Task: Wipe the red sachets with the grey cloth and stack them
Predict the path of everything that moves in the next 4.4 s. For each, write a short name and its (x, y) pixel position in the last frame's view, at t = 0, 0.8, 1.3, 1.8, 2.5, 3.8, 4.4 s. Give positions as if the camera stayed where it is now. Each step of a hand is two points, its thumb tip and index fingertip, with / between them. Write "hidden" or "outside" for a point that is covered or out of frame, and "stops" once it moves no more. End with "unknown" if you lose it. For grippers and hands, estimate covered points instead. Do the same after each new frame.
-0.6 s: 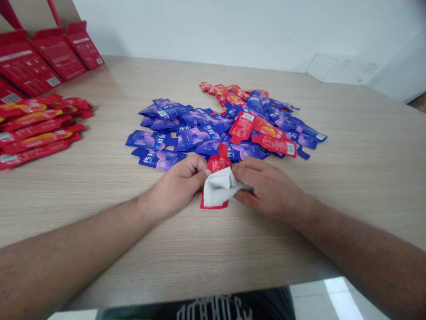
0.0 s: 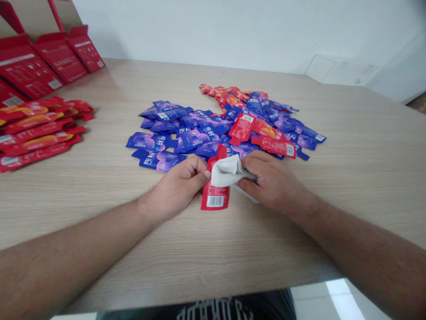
grey cloth: (227, 172) (222, 185) (228, 171) (225, 178) (223, 184) (223, 185) (224, 177)

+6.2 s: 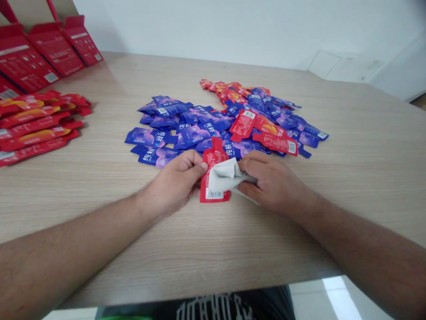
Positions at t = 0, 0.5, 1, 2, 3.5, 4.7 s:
grey cloth: (225, 176) (218, 197) (217, 187) (212, 196) (238, 161) (228, 173)
red sachet: (215, 172) (215, 172) (216, 170) (219, 171) (220, 196) (218, 193)
left hand: (214, 167)/(203, 168) (212, 166)/(202, 169) (212, 167)/(205, 172) (218, 170)/(207, 173) (219, 184)/(210, 189) (219, 182)/(210, 183)
right hand: (235, 186)/(234, 181) (234, 195)/(232, 193) (231, 194)/(228, 188) (227, 199)/(220, 192) (237, 168)/(246, 166) (233, 184)/(240, 180)

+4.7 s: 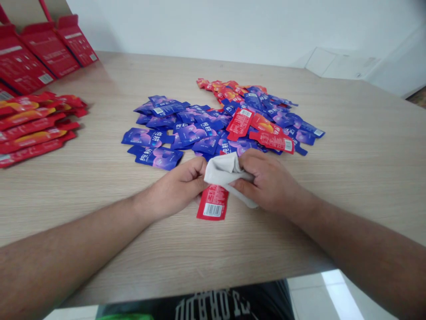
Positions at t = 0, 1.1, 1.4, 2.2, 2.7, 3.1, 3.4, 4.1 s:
grey cloth: (225, 172) (217, 202) (213, 202) (205, 207) (225, 170) (230, 166) (229, 168) (210, 201)
red sachet: (215, 191) (213, 174) (212, 171) (215, 171) (216, 184) (217, 193) (216, 194) (218, 180)
left hand: (216, 181)/(207, 182) (212, 168)/(201, 170) (210, 167)/(200, 168) (213, 168)/(203, 173) (215, 176)/(204, 177) (216, 183)/(207, 185) (217, 183)/(207, 185) (216, 177)/(205, 181)
right hand: (230, 182)/(236, 178) (231, 198)/(231, 198) (229, 197)/(229, 195) (224, 204)/(219, 200) (231, 181)/(233, 175) (232, 172)/(240, 167) (233, 171)/(240, 168) (228, 197)/(227, 195)

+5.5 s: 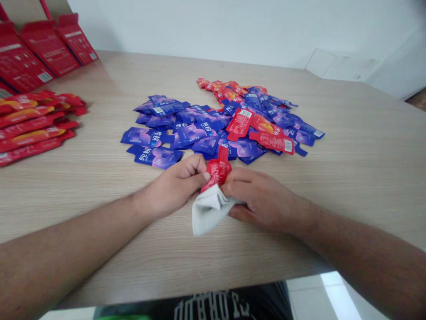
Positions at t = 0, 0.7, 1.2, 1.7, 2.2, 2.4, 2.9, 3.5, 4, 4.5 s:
grey cloth: (210, 209) (235, 162) (244, 152) (240, 164) (239, 168) (239, 167) (231, 169) (217, 180) stops
red sachet: (216, 178) (216, 188) (216, 194) (144, 140) hidden hidden hidden hidden hidden hidden
left hand: (215, 176)/(204, 180) (217, 180)/(206, 181) (217, 181)/(206, 184) (143, 134)/(130, 135) outside outside (16, 88)/(21, 86) (224, 127)/(229, 126) (226, 141)/(230, 136) (237, 136)/(235, 120)
right hand: (225, 206)/(226, 204) (232, 172)/(238, 165) (240, 155)/(245, 151) (239, 163)/(245, 163) (238, 166)/(244, 165) (238, 165)/(243, 165) (233, 171)/(234, 166) (223, 185)/(220, 176) stops

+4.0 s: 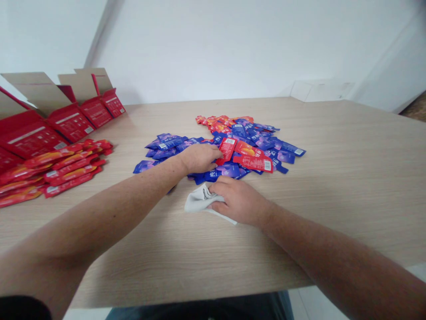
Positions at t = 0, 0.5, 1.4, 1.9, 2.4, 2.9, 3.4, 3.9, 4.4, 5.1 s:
grey cloth: (203, 200) (203, 200) (204, 201) (205, 206) (210, 203) (215, 200) (221, 188) (209, 191) (198, 221) (201, 217)
red sachet: (226, 149) (227, 149) (224, 143) (188, 187) (197, 190) (199, 191) (199, 209) (199, 208) (199, 203) (199, 204)
left hand: (216, 165)/(221, 161) (225, 160)/(224, 147) (212, 140)/(210, 140) (190, 173)/(191, 179) (204, 169)/(208, 153) (204, 185)/(197, 187) (203, 197)/(196, 200) (207, 200)/(199, 200) (204, 195)/(195, 200) (203, 196)/(195, 200)
right hand: (210, 205)/(208, 197) (210, 205)/(209, 198) (210, 205)/(210, 198) (207, 212)/(208, 206) (210, 205)/(214, 204) (210, 199)/(212, 195) (219, 191)/(225, 188) (220, 196)/(215, 192) (215, 211)/(210, 211) (216, 210)/(210, 208)

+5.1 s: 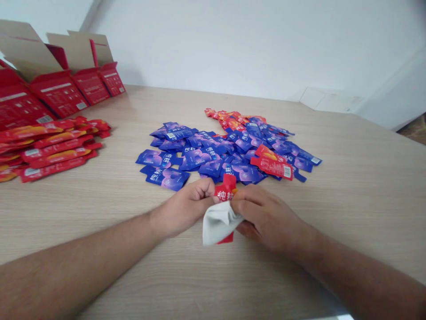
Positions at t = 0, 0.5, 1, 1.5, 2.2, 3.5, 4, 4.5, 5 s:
grey cloth: (219, 222) (228, 197) (226, 199) (225, 206) (226, 204) (221, 219) (217, 234) (223, 213) (219, 224)
right hand: (236, 215)/(231, 213) (240, 203)/(238, 200) (239, 205)/(239, 203) (238, 208)/(237, 204) (238, 208)/(237, 204) (236, 219)/(232, 217) (235, 227)/(228, 224) (235, 215)/(230, 210) (232, 225)/(227, 219)

